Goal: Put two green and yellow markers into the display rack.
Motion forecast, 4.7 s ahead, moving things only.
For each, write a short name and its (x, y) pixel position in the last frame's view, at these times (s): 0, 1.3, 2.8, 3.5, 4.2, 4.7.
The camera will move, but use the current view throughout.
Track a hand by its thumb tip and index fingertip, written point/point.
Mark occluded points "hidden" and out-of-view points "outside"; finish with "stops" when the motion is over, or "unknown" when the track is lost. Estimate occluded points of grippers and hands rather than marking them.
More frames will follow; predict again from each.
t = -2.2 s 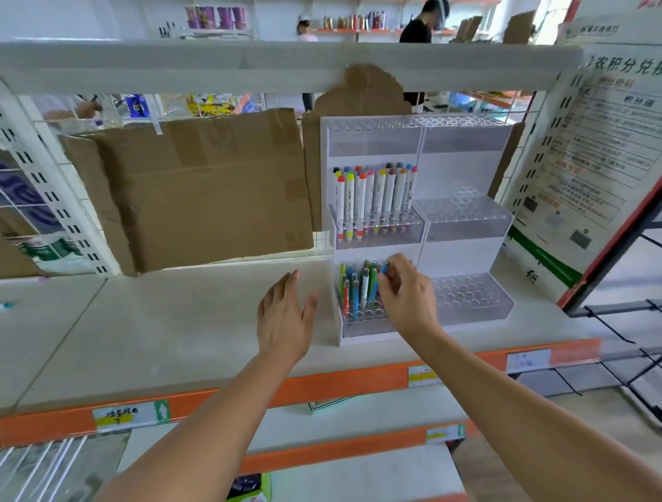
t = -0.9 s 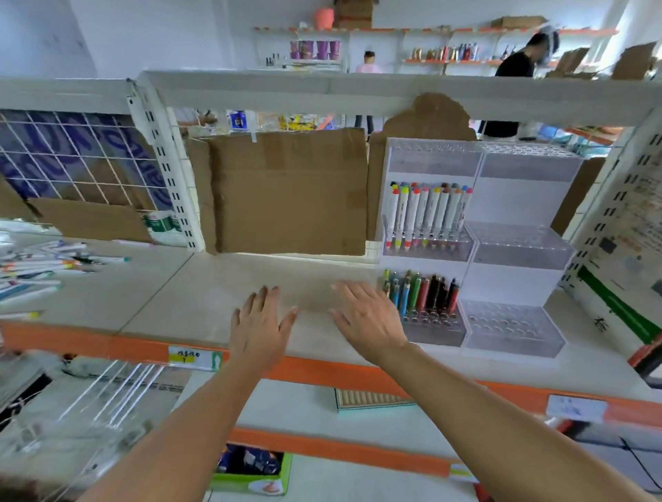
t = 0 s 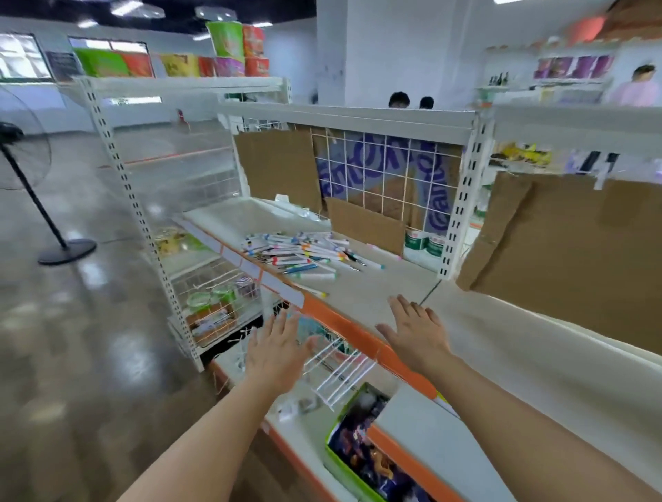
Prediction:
white marker with yellow cap: (308, 291) (309, 282) (369, 250) (566, 342) outside outside
white marker with green cap: hidden hidden (308, 236) (451, 291) outside outside
left hand: (316, 334)/(296, 308) (293, 270)/(288, 255) (304, 249)/(303, 255) (444, 303)/(443, 302) outside outside
right hand: (379, 320)/(391, 292) (318, 282)/(320, 276) (368, 257)/(373, 256) (558, 355)/(556, 361) outside outside

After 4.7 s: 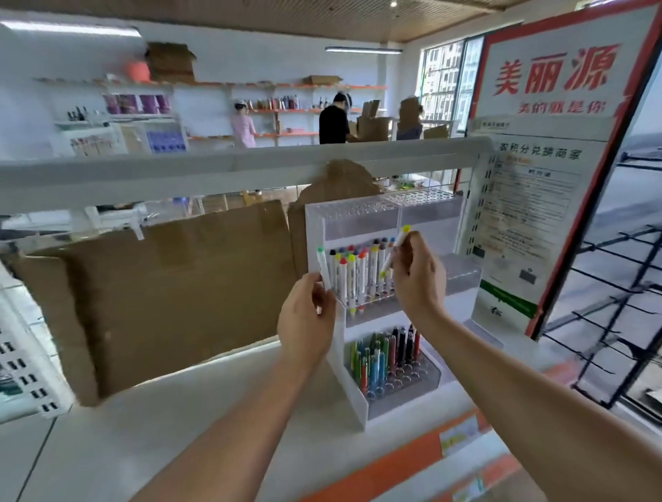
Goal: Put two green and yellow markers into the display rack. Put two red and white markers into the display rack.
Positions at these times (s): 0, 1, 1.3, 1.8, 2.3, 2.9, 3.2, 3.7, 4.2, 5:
white marker with yellow cap: (394, 252) (367, 279) stops
white marker with green cap: (324, 270) (330, 269) (361, 259) (394, 255) (381, 275) stops
left hand: (329, 290)/(323, 282) (338, 286)/(329, 273) (364, 277)/(359, 268) (328, 290)/(313, 282) (316, 300)/(301, 292) (320, 320)/(283, 316) (249, 400)/(203, 389) outside unknown
right hand: (396, 246)/(396, 251) (368, 269)/(377, 271) (359, 254)/(357, 254) (394, 236)/(395, 243) (378, 255)/(385, 262) (374, 268)/(373, 256) (298, 355)/(283, 320) outside/(89, 457) outside outside

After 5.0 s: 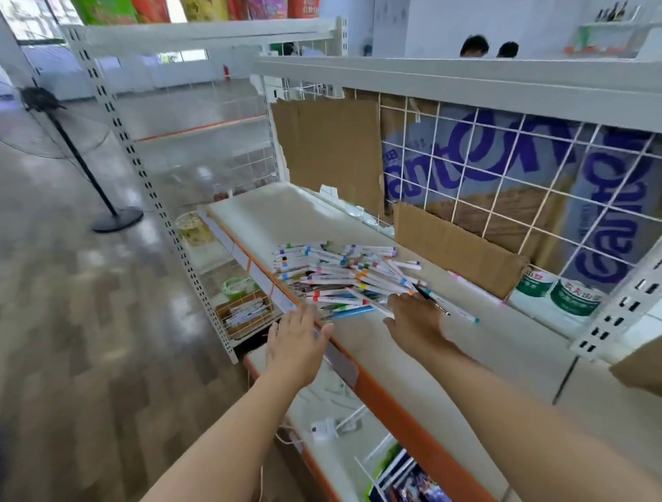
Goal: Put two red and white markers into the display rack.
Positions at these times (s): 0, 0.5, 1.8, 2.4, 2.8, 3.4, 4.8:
white marker with red cap: (333, 300) (330, 287) (407, 265) (635, 419) outside hidden hidden
all-white marker: (374, 304) (381, 291) (499, 304) outside hidden hidden hidden
left hand: (328, 319)/(313, 301) (321, 301)/(340, 285) (395, 273)/(396, 273) (613, 426)/(617, 424) outside unknown
right hand: (384, 311)/(389, 300) (390, 299)/(391, 294) (501, 321)/(496, 313) outside unknown

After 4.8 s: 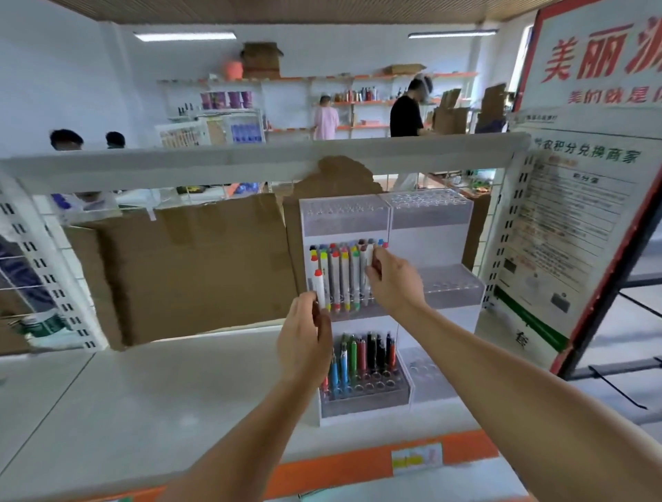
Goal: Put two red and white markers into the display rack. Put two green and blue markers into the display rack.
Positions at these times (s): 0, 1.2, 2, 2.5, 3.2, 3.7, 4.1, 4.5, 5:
white marker with red cap: (320, 291) (341, 277) (381, 260) (377, 277) stops
left hand: (319, 306)/(321, 302) (343, 294)/(342, 292) (326, 294)/(326, 286) (314, 298)/(315, 291) (232, 359)/(228, 347) outside outside outside outside
right hand: (371, 261)/(375, 266) (353, 266)/(357, 274) (381, 246)/(386, 249) (378, 261)/(381, 267) (318, 304)/(320, 284) (115, 412)/(139, 386) outside outside outside

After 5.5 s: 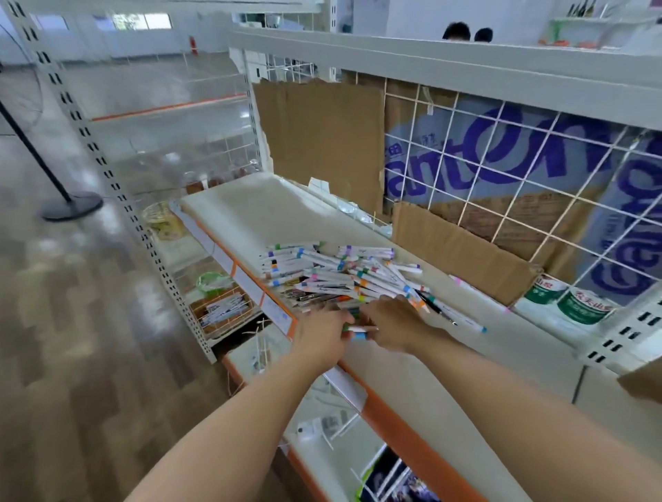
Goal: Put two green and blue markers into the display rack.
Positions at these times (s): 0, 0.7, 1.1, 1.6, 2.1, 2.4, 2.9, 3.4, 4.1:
white marker with green cap: (358, 328) (375, 274) (377, 256) (452, 300) outside outside hidden hidden hidden
blue pen: (361, 336) (381, 281) (424, 273) (578, 374) outside hidden hidden hidden hidden
left hand: (346, 326)/(352, 316) (362, 293)/(362, 303) (373, 276)/(376, 280) (448, 318)/(446, 322) outside outside unknown
right hand: (367, 326)/(365, 320) (371, 297)/(369, 293) (422, 266)/(423, 270) (576, 382)/(579, 379) outside unknown

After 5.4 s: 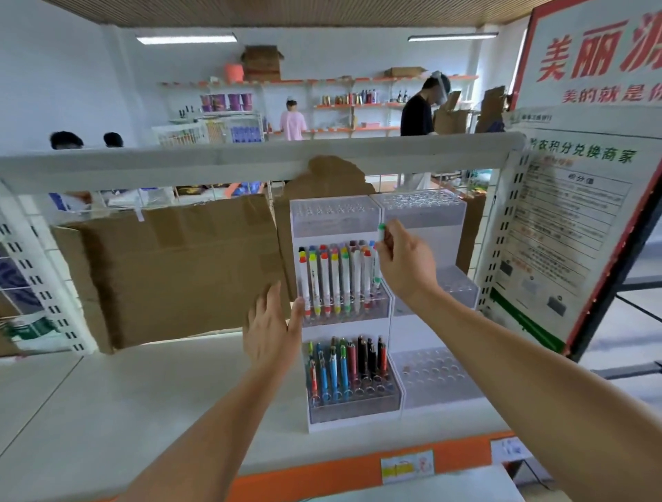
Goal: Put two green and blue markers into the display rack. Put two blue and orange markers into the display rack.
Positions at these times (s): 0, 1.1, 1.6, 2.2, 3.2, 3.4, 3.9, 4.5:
white marker with green cap: (380, 255) (378, 276) (378, 276) hidden hidden hidden hidden hidden
left hand: (301, 297)/(276, 277) (243, 353)/(213, 333) (20, 498)/outside outside outside outside outside outside
right hand: (380, 237)/(382, 238) (304, 307)/(304, 281) (140, 428)/(159, 376) outside outside outside outside outside

